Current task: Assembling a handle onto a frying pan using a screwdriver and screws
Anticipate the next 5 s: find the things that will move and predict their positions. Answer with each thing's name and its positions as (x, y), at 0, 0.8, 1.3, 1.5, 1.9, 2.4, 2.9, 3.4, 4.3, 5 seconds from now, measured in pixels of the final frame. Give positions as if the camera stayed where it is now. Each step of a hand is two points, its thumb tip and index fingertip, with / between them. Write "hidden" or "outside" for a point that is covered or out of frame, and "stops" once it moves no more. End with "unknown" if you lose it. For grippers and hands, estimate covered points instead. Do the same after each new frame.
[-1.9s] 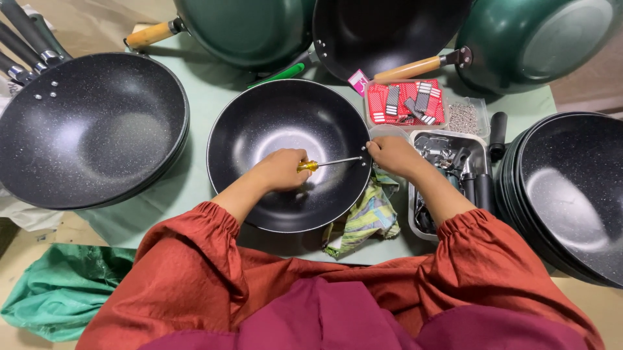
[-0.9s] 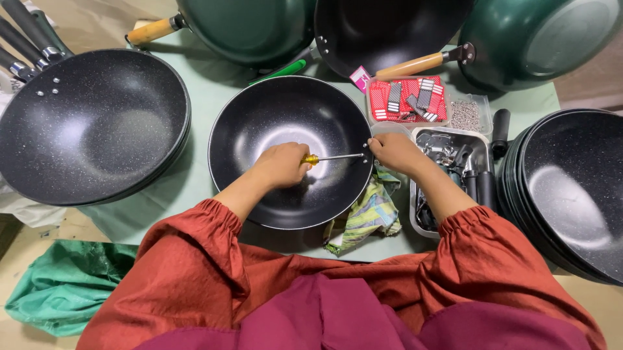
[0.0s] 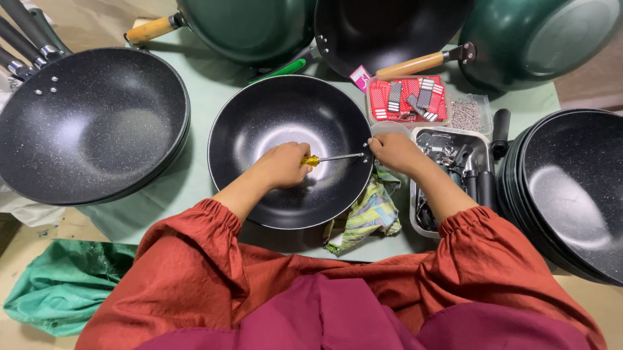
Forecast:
left hand: (309, 167)/(306, 159) (306, 169)/(302, 159) (308, 170)/(304, 157) (306, 171)/(303, 160) (305, 171)/(301, 160) (306, 175)/(302, 163) stops

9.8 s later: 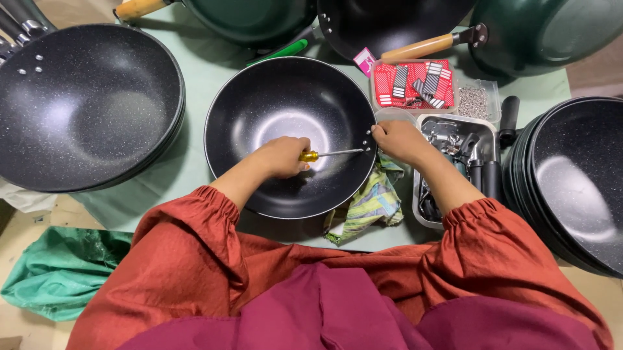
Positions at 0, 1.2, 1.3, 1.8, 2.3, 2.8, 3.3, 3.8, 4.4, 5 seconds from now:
left hand: (306, 166)/(305, 154) (304, 169)/(303, 157) (304, 168)/(303, 157) (305, 168)/(303, 155) (306, 164)/(304, 153) (306, 159)/(305, 148) (307, 161)/(307, 150) (306, 159)/(307, 148) (305, 156)/(307, 143) (305, 155)/(307, 140)

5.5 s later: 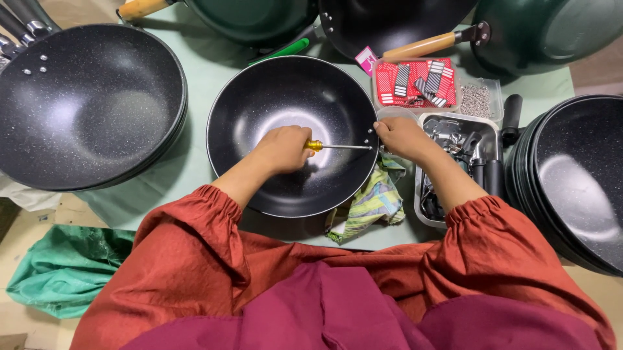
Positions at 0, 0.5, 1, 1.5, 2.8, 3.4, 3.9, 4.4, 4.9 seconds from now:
yellow-handled screwdriver: (322, 146) (322, 147) (322, 150) (323, 149) (323, 150) (323, 150) (299, 145) (296, 142) (295, 148)
left hand: (310, 153)/(305, 144) (311, 156)/(307, 144) (311, 160)/(306, 147) (310, 158)/(307, 149) (309, 159)/(308, 146) (310, 158)/(307, 147) (296, 140)/(296, 141) (289, 143)/(288, 135) (281, 144)/(282, 141)

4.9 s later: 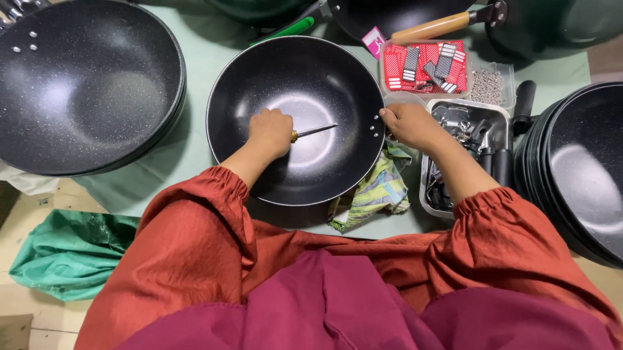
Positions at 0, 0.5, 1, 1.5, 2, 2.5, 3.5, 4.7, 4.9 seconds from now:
yellow-handled screwdriver: (298, 135) (316, 132) (323, 137) (325, 136) (336, 135) (325, 128) stops
left hand: (283, 131)/(284, 127) (298, 142)/(302, 126) (303, 139)/(310, 127) (306, 137)/(313, 126) (319, 145)/(320, 126) (308, 135)/(310, 119) (309, 138)/(309, 123) stops

